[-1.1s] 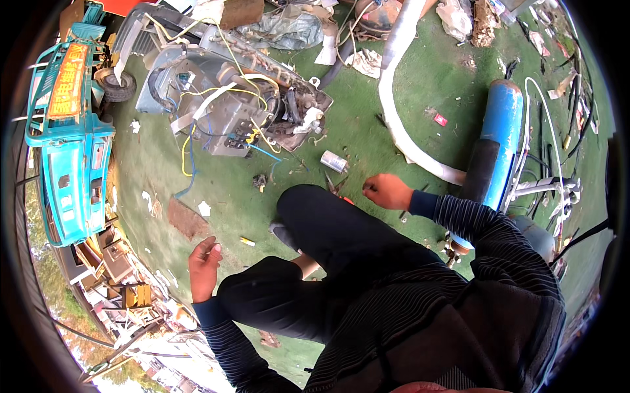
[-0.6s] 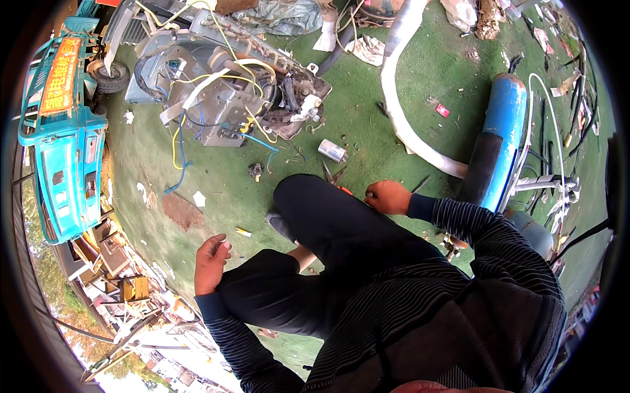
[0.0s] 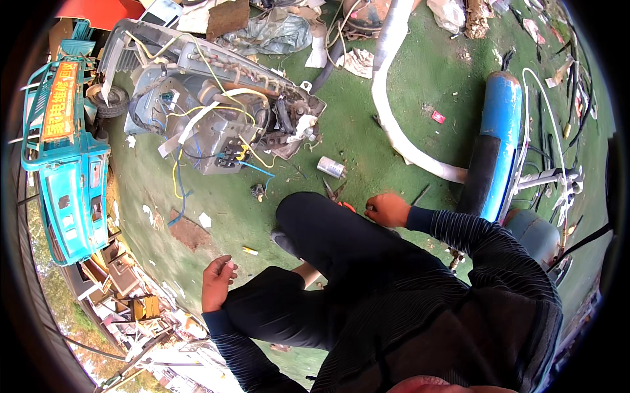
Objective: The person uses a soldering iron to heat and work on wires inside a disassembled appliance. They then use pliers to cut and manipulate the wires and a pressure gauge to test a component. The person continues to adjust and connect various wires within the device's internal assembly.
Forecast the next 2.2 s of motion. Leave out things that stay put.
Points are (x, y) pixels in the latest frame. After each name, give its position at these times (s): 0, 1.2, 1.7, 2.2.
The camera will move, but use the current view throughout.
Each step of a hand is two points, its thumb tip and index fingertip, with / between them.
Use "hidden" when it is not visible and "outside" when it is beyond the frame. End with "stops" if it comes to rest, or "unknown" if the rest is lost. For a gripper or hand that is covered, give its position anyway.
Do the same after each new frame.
silver cylindrical capacitor: (331, 167) (331, 167) (330, 167) (355, 185)
left hand: (231, 264)/(230, 258) (227, 278)/(226, 274) (255, 289)/(254, 286) (249, 276)/(251, 275)
right hand: (367, 215)/(372, 212) (368, 210)/(373, 206) (341, 176)/(346, 163) (364, 197)/(370, 181)

